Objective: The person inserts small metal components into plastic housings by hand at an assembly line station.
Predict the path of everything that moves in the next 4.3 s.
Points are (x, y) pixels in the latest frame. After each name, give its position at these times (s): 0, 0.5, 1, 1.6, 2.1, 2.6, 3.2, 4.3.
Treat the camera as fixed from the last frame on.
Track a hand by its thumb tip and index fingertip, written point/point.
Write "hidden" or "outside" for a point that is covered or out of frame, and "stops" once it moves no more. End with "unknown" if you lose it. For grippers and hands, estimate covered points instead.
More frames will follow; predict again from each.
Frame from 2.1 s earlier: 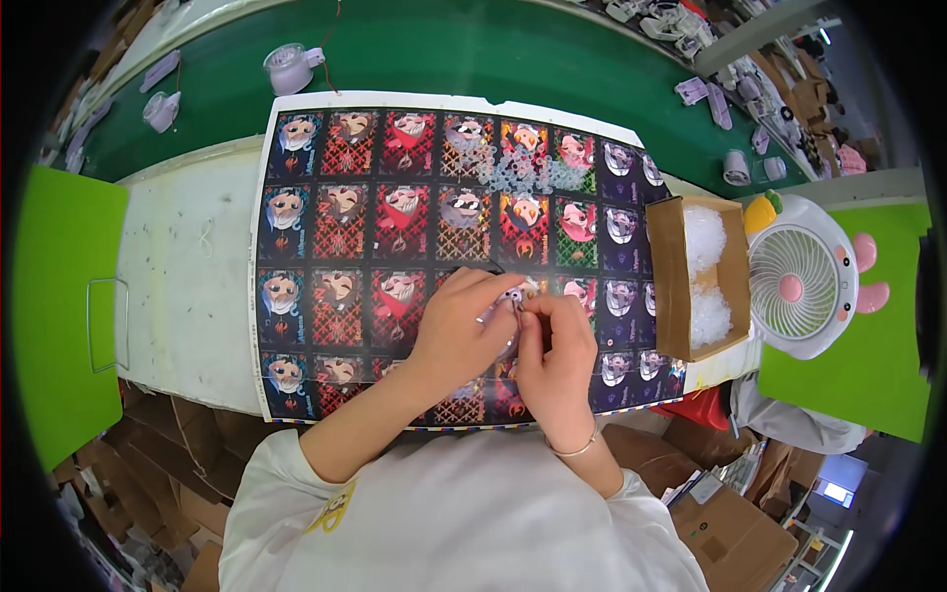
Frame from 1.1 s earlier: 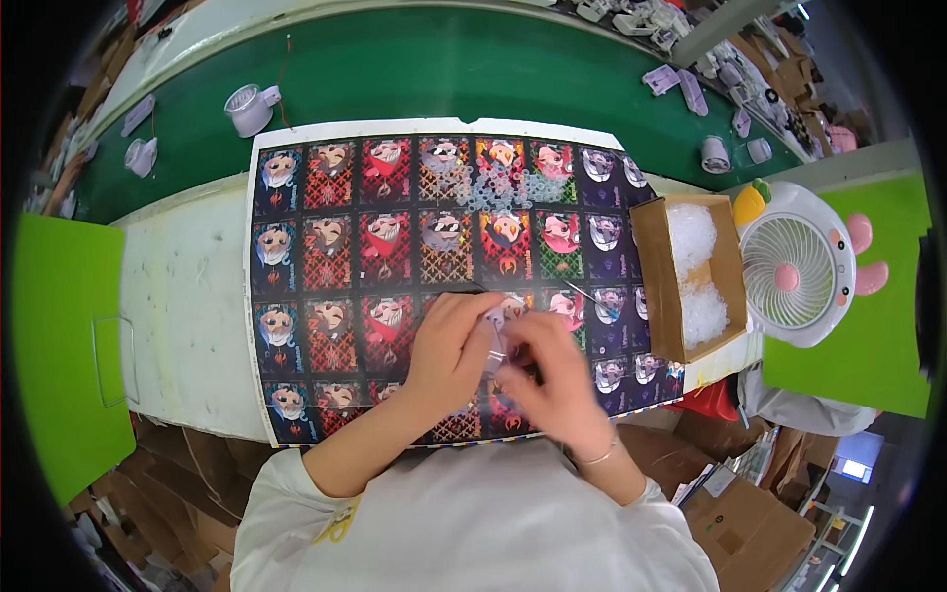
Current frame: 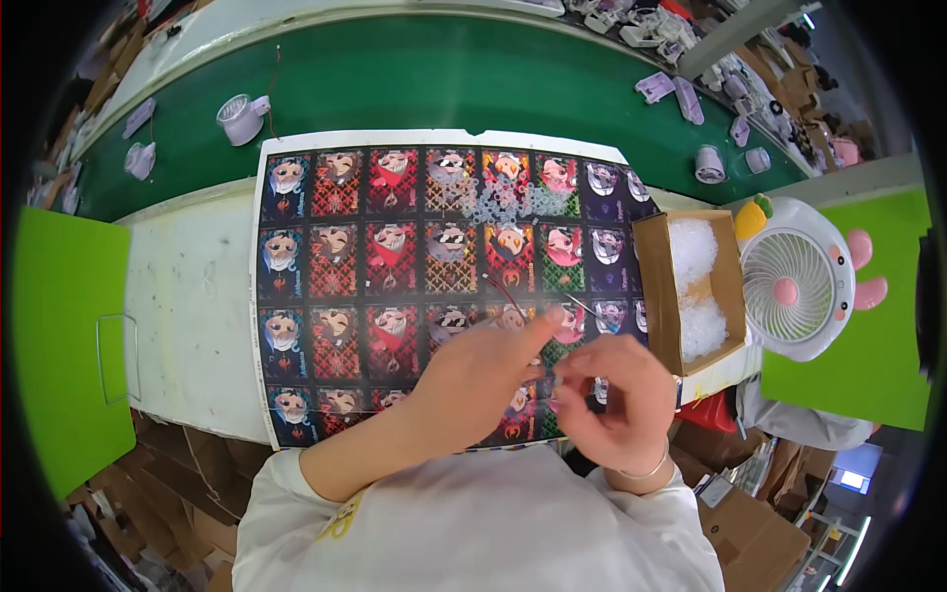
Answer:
lilac round plastic housing with wires: (503, 355) (517, 357) (527, 357) (502, 358) (507, 353) (510, 347) (505, 358) (370, 80)
lilac round plastic housing with wires: (709, 164) (709, 164) (709, 164) (709, 164) (709, 164) (709, 164) (709, 164) (676, 147)
small blue-handled screwdriver: (590, 309) (590, 309) (590, 309) (590, 309) (549, 335) (527, 344) hidden (610, 287)
left hand: (529, 375)/(554, 307) (541, 385)/(594, 334) (511, 338)/(524, 316) (505, 330)/(523, 303) (505, 331)/(526, 301) (513, 331)/(522, 304) (514, 330)/(524, 305) (393, 80)/(394, 69)
right hand: (562, 385)/(570, 362) (559, 384)/(567, 366) (608, 303)/(591, 309) (527, 333)/(522, 322) (552, 343)/(557, 341) (531, 344)/(534, 326) (550, 340)/(538, 324) (654, 137)/(665, 124)

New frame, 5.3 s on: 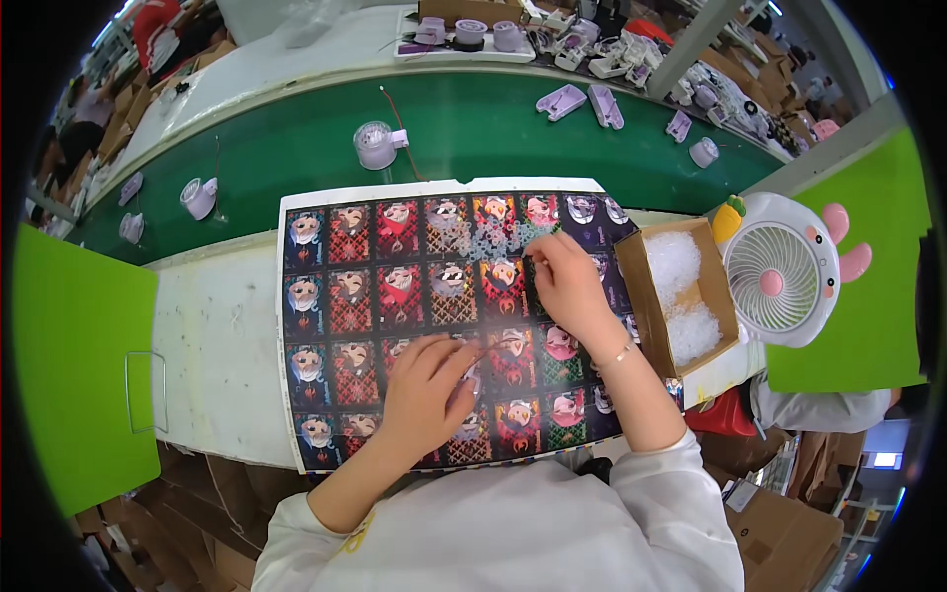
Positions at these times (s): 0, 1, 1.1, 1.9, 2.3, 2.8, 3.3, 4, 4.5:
lilac round plastic housing with wires: (451, 377) hidden hidden (468, 360) (472, 352) (473, 354) (473, 355) (474, 357) (455, 357)
small blue-handled screwdriver: (603, 307) (603, 307) (603, 307) (603, 307) (594, 306) (567, 315) (512, 363) (548, 341) (588, 331)
left hand: (461, 383)/(472, 348) (503, 379)/(515, 346) (503, 383)/(516, 350) (481, 357)/(500, 328) (487, 357)/(502, 332) (484, 353)/(502, 332) (485, 350)/(498, 328) (487, 343)/(500, 330) (446, 357)/(467, 341)
right hand: (543, 270)/(534, 259) (525, 366)/(525, 356) (525, 365)/(523, 355) (504, 358)/(499, 346) (572, 317)/(574, 302) (576, 325)/(579, 321) (517, 370)/(512, 355) (556, 340)/(554, 334) (523, 360)/(495, 339)

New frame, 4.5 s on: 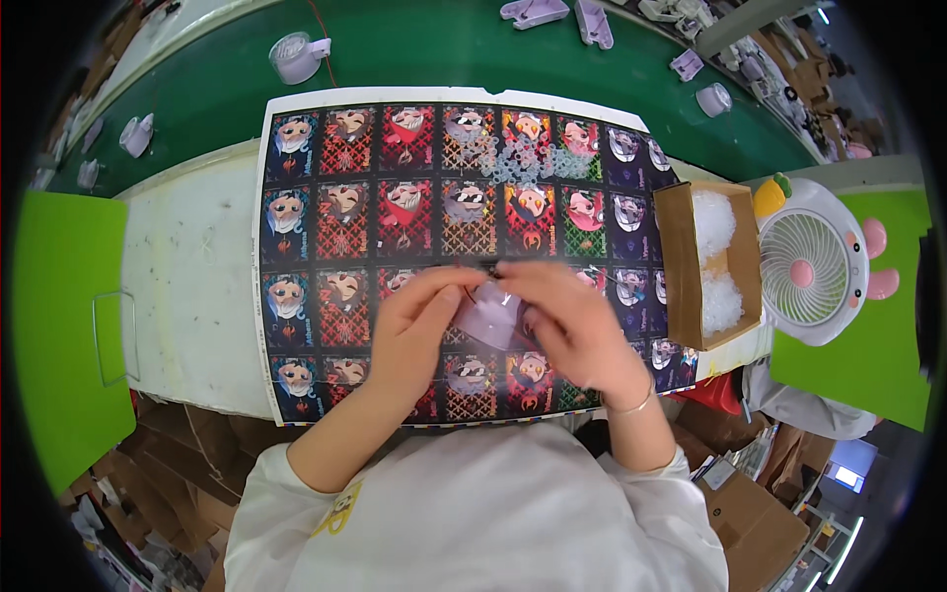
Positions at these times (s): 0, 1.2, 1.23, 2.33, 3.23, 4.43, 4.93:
small blue-handled screwdriver: (623, 284) hidden hidden hidden hidden (497, 314) (502, 299)
left hand: (452, 295)/(478, 277) (511, 328)/(523, 285) (511, 328)/(523, 283) (500, 336)/(509, 311) (468, 302)/(481, 270) (470, 308)/(489, 277) (470, 299)/(487, 271)
right hand: (542, 306)/(513, 279) (518, 335)/(522, 320) (518, 335)/(521, 319) (530, 328)/(536, 321) (501, 283)/(487, 274) (506, 323)/(504, 306) (521, 298)/(507, 288)

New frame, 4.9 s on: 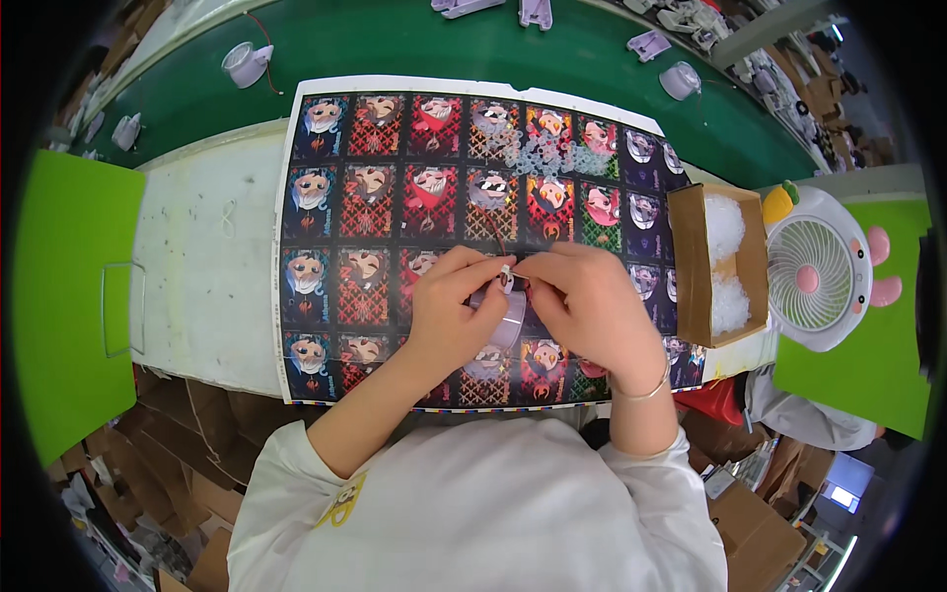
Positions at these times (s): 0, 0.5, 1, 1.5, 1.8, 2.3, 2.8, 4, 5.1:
lilac round plastic housing with wires: (502, 311) (506, 316) (506, 324) (512, 311) (514, 312) (513, 313) (360, 36) (362, 21) (362, 21)
lilac round plastic housing with wires: (679, 80) (679, 80) (679, 80) (679, 80) (679, 80) (679, 80) (635, 59) (467, 301) (540, 292)
small blue-handled screwdriver: (525, 281) (566, 269) (602, 259) (632, 250) (638, 259) stops
left hand: (490, 285)/(509, 258) (485, 289)/(500, 273) (485, 291)/(500, 278) (498, 309)/(523, 277) (495, 312)/(517, 275) (497, 307)/(516, 281) (382, 38)/(389, 21) (465, 330)/(453, 315) (553, 351)/(572, 334)
right hand: (541, 285)/(528, 274) (503, 251)/(509, 247) (507, 277)/(518, 269) (615, 278)/(616, 261) (525, 296)/(525, 276) (529, 297)/(527, 280) (634, 64)/(645, 37) (490, 152)/(489, 147) (589, 278)/(583, 277)

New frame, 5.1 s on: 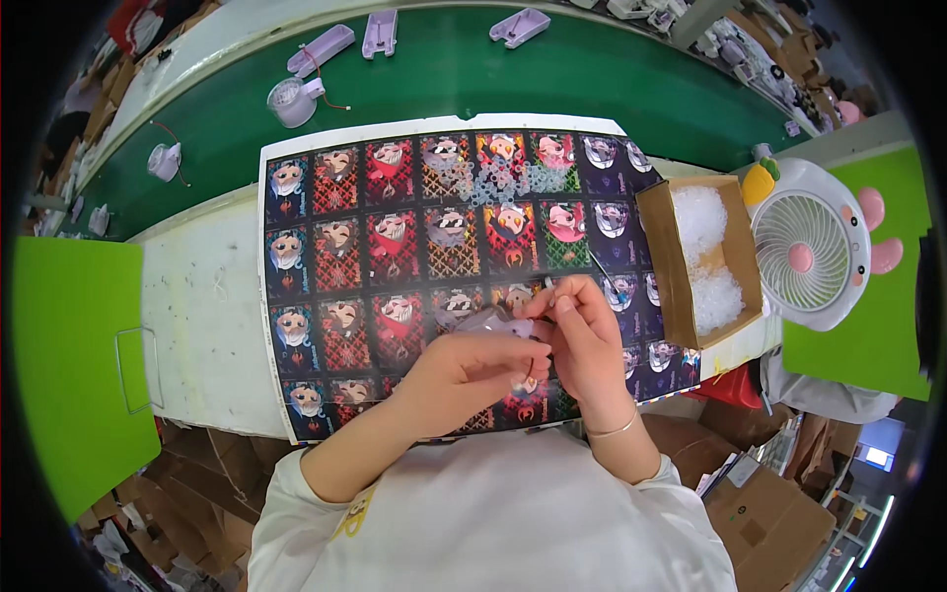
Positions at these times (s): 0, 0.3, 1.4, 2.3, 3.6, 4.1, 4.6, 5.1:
lilac round plastic housing with wires: (491, 329) (498, 330) (521, 336) (516, 337) (521, 332) (521, 332) (479, 315) (463, 304)
small blue-handled screwdriver: (607, 278) (607, 278) (607, 278) (607, 266) hidden (612, 298) hidden hidden
left hand: (523, 378)/(542, 359) (530, 348)/(543, 333) (518, 326)/(529, 297) (524, 321)/(538, 290) (517, 303)/(527, 283) (506, 303)/(526, 285) (477, 343)/(498, 314) (519, 351)/(534, 328)
right hand: (558, 299)/(551, 299) (576, 341)/(578, 335) (588, 308)/(587, 305) (605, 259)/(604, 252) (564, 307)/(543, 290) (611, 312)/(611, 291) (521, 220)/(520, 209) (532, 221)/(538, 213)

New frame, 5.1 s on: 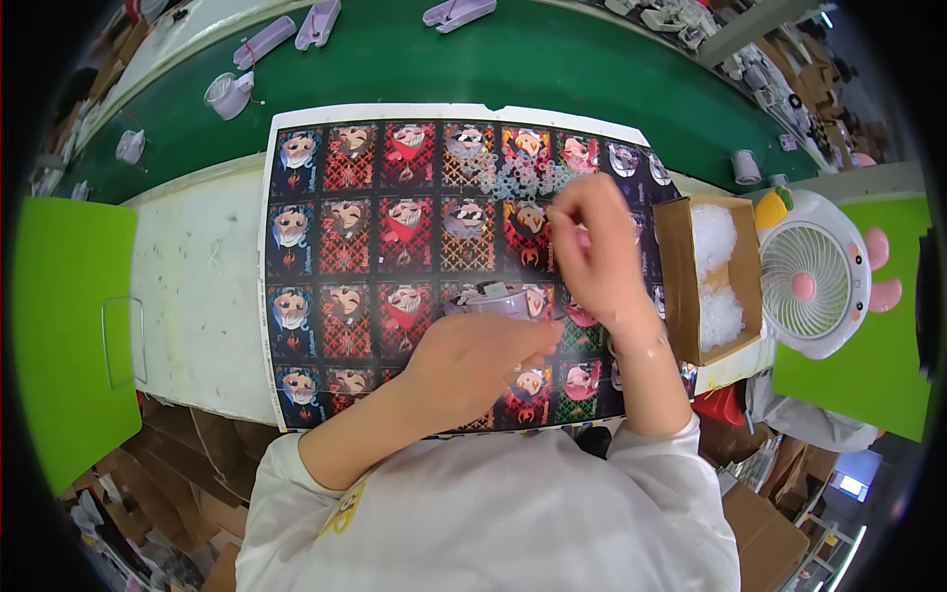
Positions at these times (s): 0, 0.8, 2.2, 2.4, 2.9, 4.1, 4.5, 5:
lilac round plastic housing with wires: (496, 306) (507, 309) (533, 333) (532, 332) (530, 327) (537, 326) (459, 317) (382, 59)
lilac round plastic housing with wires: (746, 167) (746, 167) (746, 167) (746, 167) (746, 167) (746, 167) (746, 167) (707, 122)
small blue-handled screwdriver: hidden hidden (617, 316) (597, 326) (553, 335) (563, 288) (621, 292) (621, 292)
left hand: (536, 356)/(555, 334) (565, 357)/(596, 322) (536, 325)/(561, 301) (534, 322)/(557, 296) (535, 320)/(552, 294) (540, 317)/(556, 302) (460, 291)/(490, 264) (441, 73)/(443, 57)
right hand: (557, 222)/(565, 215) (583, 350)/(607, 305) (618, 313)/(624, 308) (588, 342)/(594, 338) (553, 343)/(556, 326) (593, 286)/(599, 287) (629, 264)/(622, 228) (687, 142)/(700, 112)

